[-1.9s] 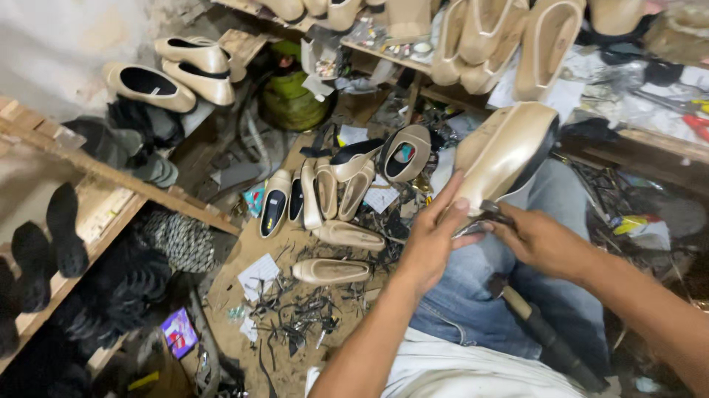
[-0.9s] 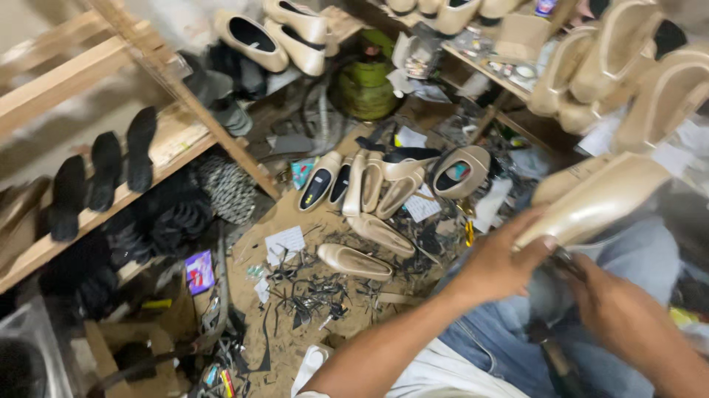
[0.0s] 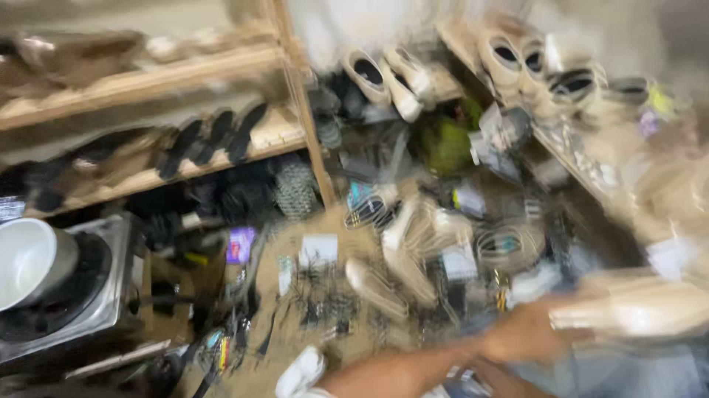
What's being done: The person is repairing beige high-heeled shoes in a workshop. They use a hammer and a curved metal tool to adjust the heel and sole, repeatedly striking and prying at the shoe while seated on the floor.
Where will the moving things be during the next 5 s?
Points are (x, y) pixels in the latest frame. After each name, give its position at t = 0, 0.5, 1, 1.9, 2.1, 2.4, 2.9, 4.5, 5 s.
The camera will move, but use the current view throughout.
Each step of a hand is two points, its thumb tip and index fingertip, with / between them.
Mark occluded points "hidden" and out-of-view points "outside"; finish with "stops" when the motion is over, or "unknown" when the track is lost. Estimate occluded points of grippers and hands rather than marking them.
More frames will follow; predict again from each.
unfinished beige shoe: (637, 307) (658, 352) outside outside outside outside outside outside outside
dark metal pincers: (471, 383) hidden hidden outside stops
left hand: (594, 338)/(597, 305) (653, 364)/(656, 306) outside outside outside/(707, 362) outside/(702, 359) outside/(689, 347) (688, 349)/(681, 359) outside
right hand: (487, 361)/(492, 350) outside outside outside outside outside outside outside outside

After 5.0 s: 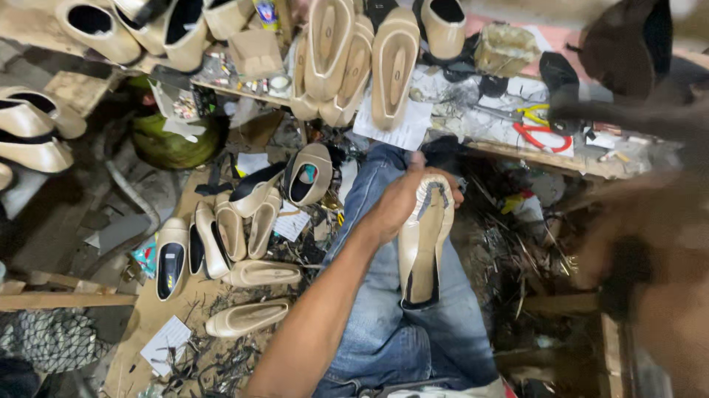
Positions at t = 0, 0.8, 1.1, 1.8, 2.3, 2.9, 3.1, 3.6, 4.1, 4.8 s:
unfinished beige shoe: (425, 240) (429, 245) (428, 244) (425, 247) (447, 258) (460, 261) (440, 268) (409, 262) (410, 244) (422, 229)
hammer with black-wrapped handle: (626, 238) hidden hidden (496, 300) (583, 281) (611, 297) (602, 275) (499, 335) outside outside
left hand: (417, 157)/(453, 185) (398, 155)/(458, 185) (394, 155)/(457, 185) (393, 163)/(449, 184) (470, 226)/(468, 209) (471, 255)/(469, 225) (438, 245)/(444, 222) (380, 210)/(397, 211) (307, 175)/(346, 150) (331, 193)/(325, 169)
right hand: (548, 216)/(529, 228) (553, 195)/(543, 197) (548, 227)/(535, 213) (477, 279)/(473, 271) (569, 267)/(558, 248) (611, 272)/(585, 280) (554, 252)/(531, 242) (444, 306)/(444, 283) (507, 292)/(451, 269) (481, 226)/(467, 214)

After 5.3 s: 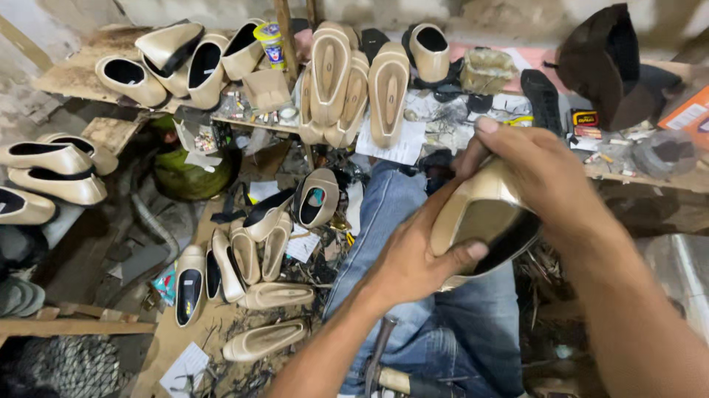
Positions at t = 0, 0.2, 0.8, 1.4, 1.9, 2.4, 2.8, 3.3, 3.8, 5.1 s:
unfinished beige shoe: (482, 221) (469, 235) (466, 235) (415, 220) (397, 210) (394, 216) (383, 183) (367, 188) (343, 182) (365, 183)
left hand: (481, 249)/(454, 179) (483, 238)/(457, 180) (453, 225)/(440, 186) (384, 172)/(369, 140) (404, 198)/(346, 161) (398, 206)/(338, 174) (366, 158)/(320, 137) (344, 173)/(291, 160) (338, 171)/(270, 154) (358, 169)/(293, 139)
right hand: (487, 129)/(462, 161) (466, 138)/(448, 155) (456, 203)/(471, 182) (414, 204)/(426, 157) (419, 224)/(427, 197) (415, 216)/(413, 201) (427, 201)/(426, 164) (454, 249)/(453, 250) (413, 393)/(392, 378) outside

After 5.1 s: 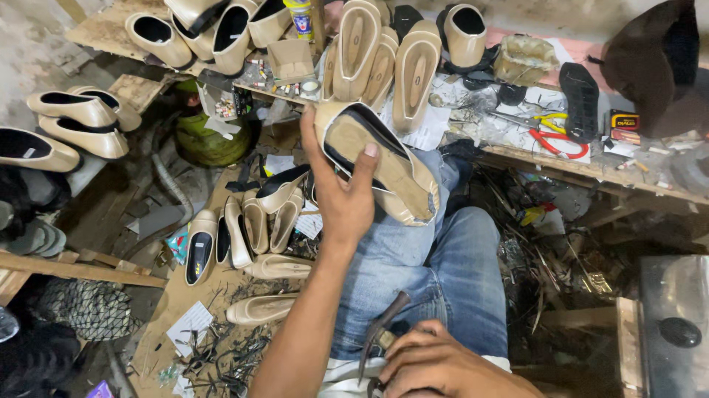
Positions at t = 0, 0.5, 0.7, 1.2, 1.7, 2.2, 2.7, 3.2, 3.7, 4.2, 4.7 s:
unfinished beige shoe: (377, 164) (391, 158) (431, 144) (448, 175) (414, 153) (389, 183) (362, 180) (518, 275) outside (615, 264) (453, 218)
dark metal pincers: hidden (410, 317) (420, 301) (458, 241) (440, 208) (516, 113) (458, 198) (448, 257) (436, 322) stops
left hand: (370, 148)/(308, 110) (399, 154)/(347, 106) (437, 171)/(415, 118) (451, 205)/(463, 161) (424, 173)/(399, 125) (366, 163)/(325, 140) (330, 142)/(311, 127) (513, 217)/(515, 178) (450, 192)/(462, 178) (495, 279)/(550, 224) (412, 238)/(412, 196)
right hand: outside (402, 339)/(388, 315) (415, 309)/(411, 273) (454, 244)/(434, 255) (428, 220)/(423, 220) (518, 125)/(497, 131) (455, 228)/(455, 205) (567, 321)/(504, 291) outside (648, 341)/(696, 266) (493, 235)/(529, 208)

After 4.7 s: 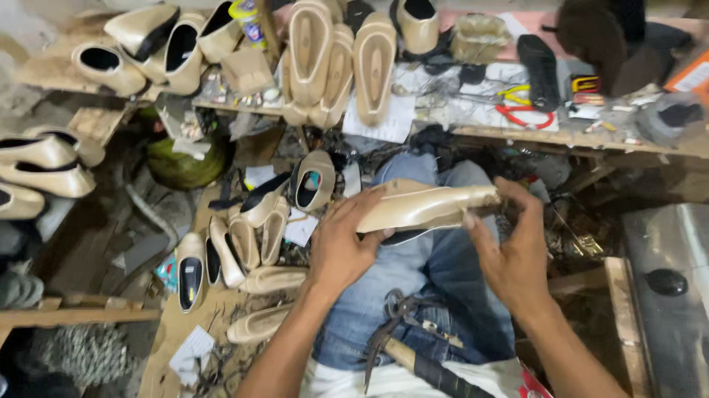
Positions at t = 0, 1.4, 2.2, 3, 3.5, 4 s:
unfinished beige shoe: (427, 208) (406, 185) (396, 177) (402, 177) (399, 179) (397, 190)
dark metal pincers: (419, 317) (399, 176) (400, 193) (417, 177) (417, 176) (442, 193)
left hand: (389, 234)/(383, 191) (381, 217)/(372, 177) (375, 199)/(364, 167) (387, 188)/(374, 154) (385, 181)/(378, 147) (398, 168)/(390, 160)
right hand: (469, 218)/(501, 186) (409, 203)/(408, 172) (413, 204)/(411, 190) (445, 186)/(434, 168) (435, 193)/(430, 179) (450, 207)/(457, 201)

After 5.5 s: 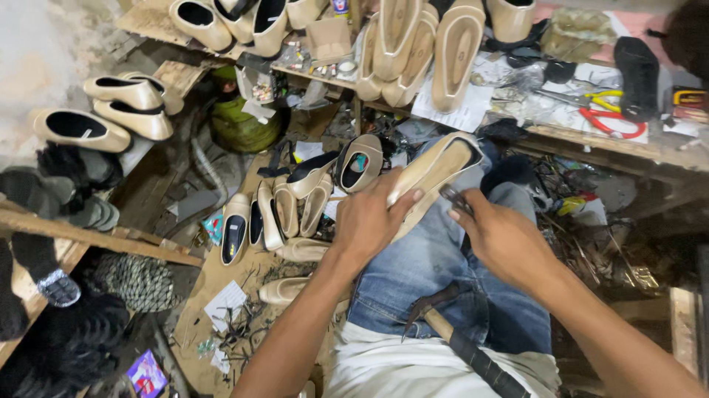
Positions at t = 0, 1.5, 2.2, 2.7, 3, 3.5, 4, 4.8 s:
unfinished beige shoe: (430, 182) (426, 179) (452, 175) (436, 178) (435, 180) (425, 182) (420, 196) (437, 212)
hammer with black-wrapped handle: (463, 346) (463, 346) (463, 346) (463, 346) (463, 346) (468, 345) (477, 349) (538, 274)
dark metal pincers: (458, 201) (449, 189) (476, 174) (469, 184) (526, 302) hidden hidden (529, 367)
left hand: (415, 196)/(396, 171) (424, 169)/(420, 145) (445, 179)/(435, 143) (436, 162)/(425, 140) (438, 170)/(434, 133) (432, 152)/(429, 127) (431, 182)/(425, 149) (417, 230)/(419, 182)
right hand: (455, 214)/(468, 204) (440, 201)/(445, 189) (473, 191)/(485, 189) (475, 197)/(477, 190) (509, 310)/(513, 298) (459, 351)/(455, 315) (454, 343)/(454, 319) (509, 271)/(498, 247)

